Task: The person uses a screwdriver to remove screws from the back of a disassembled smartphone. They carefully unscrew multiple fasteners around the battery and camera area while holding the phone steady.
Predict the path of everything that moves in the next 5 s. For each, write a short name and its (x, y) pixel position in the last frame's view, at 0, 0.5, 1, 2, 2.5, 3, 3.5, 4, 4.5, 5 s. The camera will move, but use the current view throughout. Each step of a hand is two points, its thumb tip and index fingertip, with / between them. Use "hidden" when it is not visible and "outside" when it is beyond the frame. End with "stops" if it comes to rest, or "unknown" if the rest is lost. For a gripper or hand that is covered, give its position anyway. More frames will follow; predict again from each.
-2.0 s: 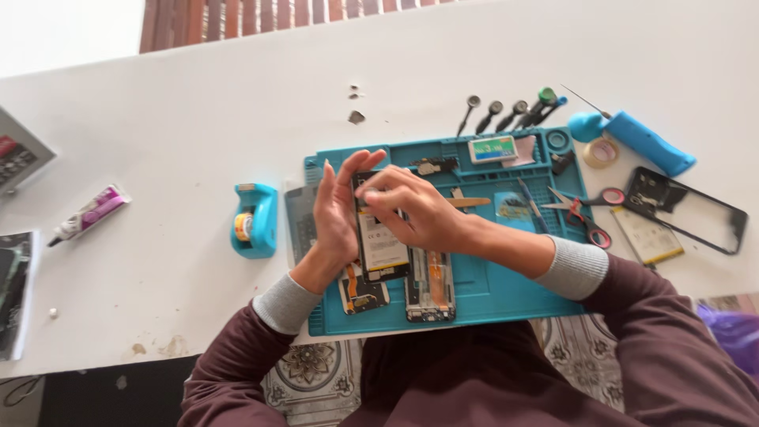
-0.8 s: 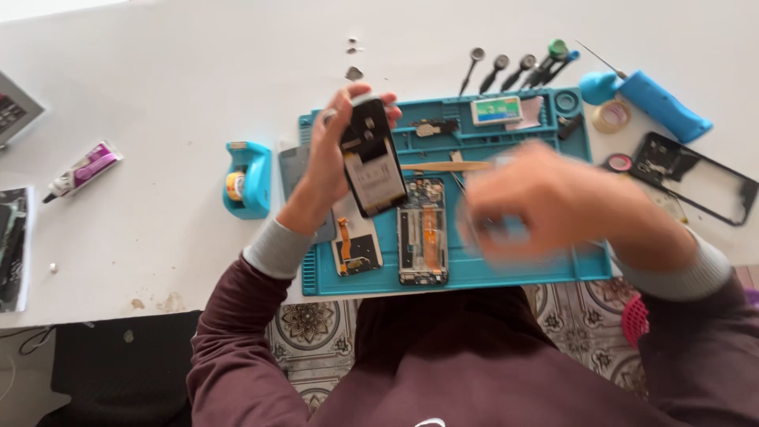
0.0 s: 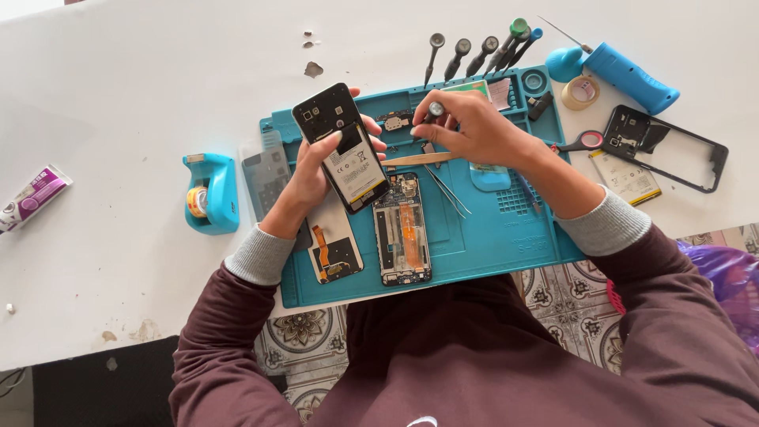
black smartphone with exposed battery: (342, 148) (342, 146) (341, 144) (316, 137) (333, 144) (341, 152) (344, 154) (351, 162) (352, 163) (338, 152)
dark gray precision screwdriver: (428, 120) (431, 128) (425, 124) (466, 95) (444, 130) (429, 136) (422, 135) (412, 145) (425, 135) (410, 147)
bamboo toothbrush: (410, 160) (413, 154) (416, 156) (438, 101) (442, 96) stops
left hand: (334, 133)/(354, 91) (335, 125)/(353, 91) (329, 119)/(354, 90) (244, 108)/(314, 72) (287, 108)/(341, 80) (311, 111)/(353, 83) (319, 114)/(356, 84) (341, 120)/(366, 99) (347, 121)/(364, 100) (327, 112)/(347, 86)
right hand: (417, 132)/(418, 122) (421, 135)/(422, 129) (418, 132)/(416, 123) (464, 103)/(476, 95) (428, 141)/(425, 137) (418, 146)/(415, 137) (419, 142)/(414, 133) (411, 155)/(404, 144) (422, 136)/(420, 131) (411, 158)/(402, 144)

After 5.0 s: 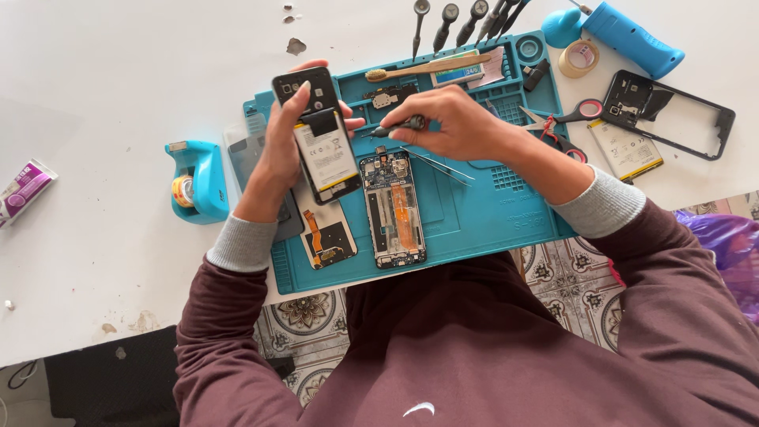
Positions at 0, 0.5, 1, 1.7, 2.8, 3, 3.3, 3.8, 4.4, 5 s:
black smartphone with exposed battery: (318, 135) (317, 147) (315, 142) (346, 177) (350, 189) (349, 189) (350, 190) (358, 174) stops
dark gray precision screwdriver: (394, 128) (391, 134) (408, 99) (400, 95) (394, 110) (394, 111) (393, 113) (404, 94) (401, 99) (413, 87)
left hand: (301, 92)/(325, 63) (307, 95)/(333, 81) (304, 90)/(328, 76) (313, 106)/(383, 111) (326, 112)/(396, 129) (326, 114)/(394, 130) (336, 121)/(391, 122) (346, 120)/(351, 97) (356, 125)/(364, 134) (350, 122)/(373, 134)
right hand: (395, 139)/(385, 125) (391, 147)/(379, 132) (414, 88)/(404, 94) (426, 76)/(404, 87) (409, 97)/(391, 104) (407, 102)/(389, 106) (406, 105)/(392, 105) (425, 74)/(405, 85) (406, 98)/(396, 90) (417, 87)/(417, 50)

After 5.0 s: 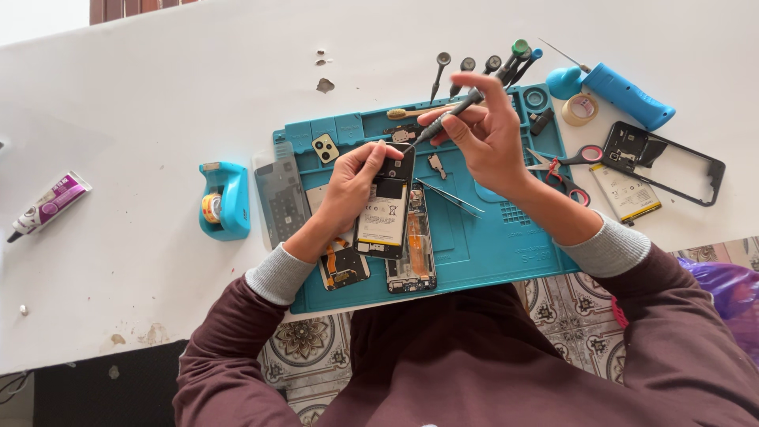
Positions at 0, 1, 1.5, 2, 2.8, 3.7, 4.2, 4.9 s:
black smartphone with exposed battery: (385, 202) (390, 213) (391, 214) (394, 212) (393, 204) (401, 186) (388, 189) (397, 187)
dark gray precision screwdriver: (444, 120) (441, 136) (438, 139) (437, 139) (436, 136) (445, 109) (436, 114) (419, 138)
left hand: (382, 149)/(401, 161) (385, 153)/(404, 175) (387, 156)/(399, 181) (389, 157)/(403, 180) (374, 143)/(398, 131) (399, 170)/(408, 134) (404, 184)/(389, 118) (413, 177)/(404, 123)
right hand: (447, 120)/(449, 89) (444, 143)/(459, 111) (439, 144)/(452, 112) (436, 144)/(450, 114) (437, 138)/(455, 94) (450, 107)/(470, 57) (442, 120)/(472, 79) (428, 146)/(449, 106)

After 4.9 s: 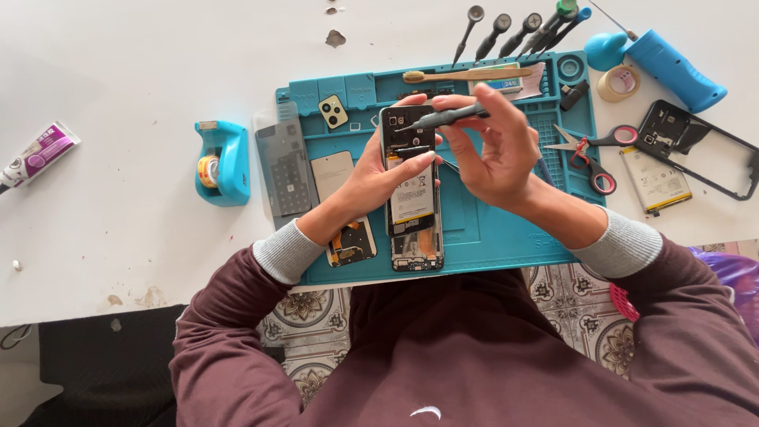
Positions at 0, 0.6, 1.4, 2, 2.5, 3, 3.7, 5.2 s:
black smartphone with exposed battery: (408, 170) (411, 170) (410, 167) (410, 171) (414, 172) (415, 169) (345, 119) (377, 151)
dark gray precision screwdriver: (439, 119) (429, 117) (422, 116) (422, 119) (423, 121) (430, 116) (443, 99) (472, 83)
left hand: (427, 160)/(421, 97) (426, 157)/(421, 103) (425, 154)/(420, 102) (426, 157)/(421, 106) (432, 160)/(425, 99) (433, 160)/(428, 101) (274, 96)/(319, 51) (342, 106)/(392, 81)
right hand: (447, 127)/(479, 84) (433, 127)/(452, 88) (426, 139)/(439, 87) (429, 140)/(444, 92) (432, 129)/(442, 91) (437, 124)/(459, 82) (443, 107)/(465, 75) (472, 94)/(507, 74)

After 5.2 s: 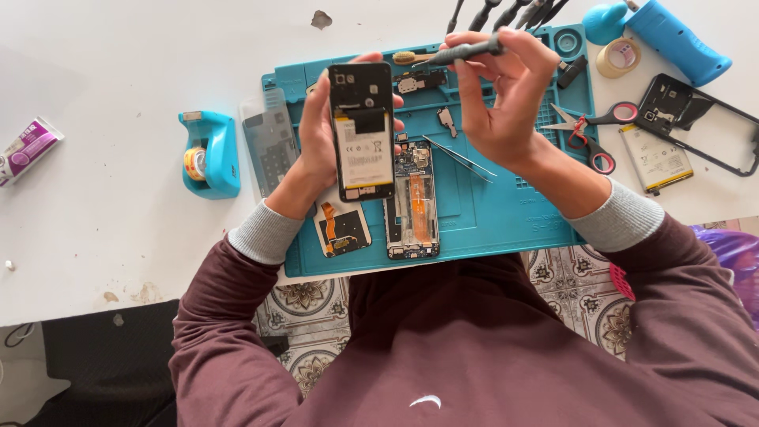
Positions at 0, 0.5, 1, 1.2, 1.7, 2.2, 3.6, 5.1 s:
black smartphone with exposed battery: (362, 132) (376, 144) (376, 145) (377, 145) (369, 140) (371, 141) (371, 149) (363, 147)
dark gray precision screwdriver: (457, 53) (443, 80) (440, 81) (440, 88) (425, 106) (426, 106) (424, 110) (416, 111)
left hand: (321, 83)/(376, 56) (340, 91)/(398, 71) (341, 91)/(399, 73) (339, 91)/(397, 73) (327, 86)/(387, 68) (329, 88)/(389, 67) (349, 96)/(388, 78) (338, 97)/(380, 73)
right hand: (458, 66)/(494, 41) (445, 92)/(482, 68) (440, 92)/(473, 66) (439, 101)/(470, 76) (428, 118)/(450, 94) (428, 117)/(449, 94) (412, 123)/(440, 102) (413, 122)/(446, 105)

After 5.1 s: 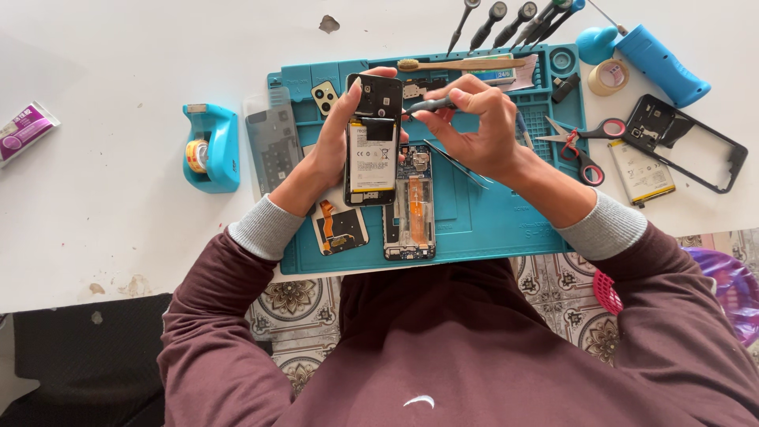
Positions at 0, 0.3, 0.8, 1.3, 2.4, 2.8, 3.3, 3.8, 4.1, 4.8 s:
black smartphone with exposed battery: (372, 140) (356, 124) (349, 117) (353, 119) (378, 149) stops
dark gray precision screwdriver: (428, 106) (447, 85) (431, 94) (429, 98) (441, 100) stops
left hand: (353, 88)/(392, 70) (324, 75)/(369, 52) (303, 65)/(351, 41) (312, 69)/(360, 46) (354, 86)/(412, 88) stops
right hand: (424, 117)/(458, 101) (441, 94)/(476, 69) (426, 98)/(449, 77) (425, 101)/(448, 81) (440, 114)/(465, 99) (440, 116)/(464, 102) stops

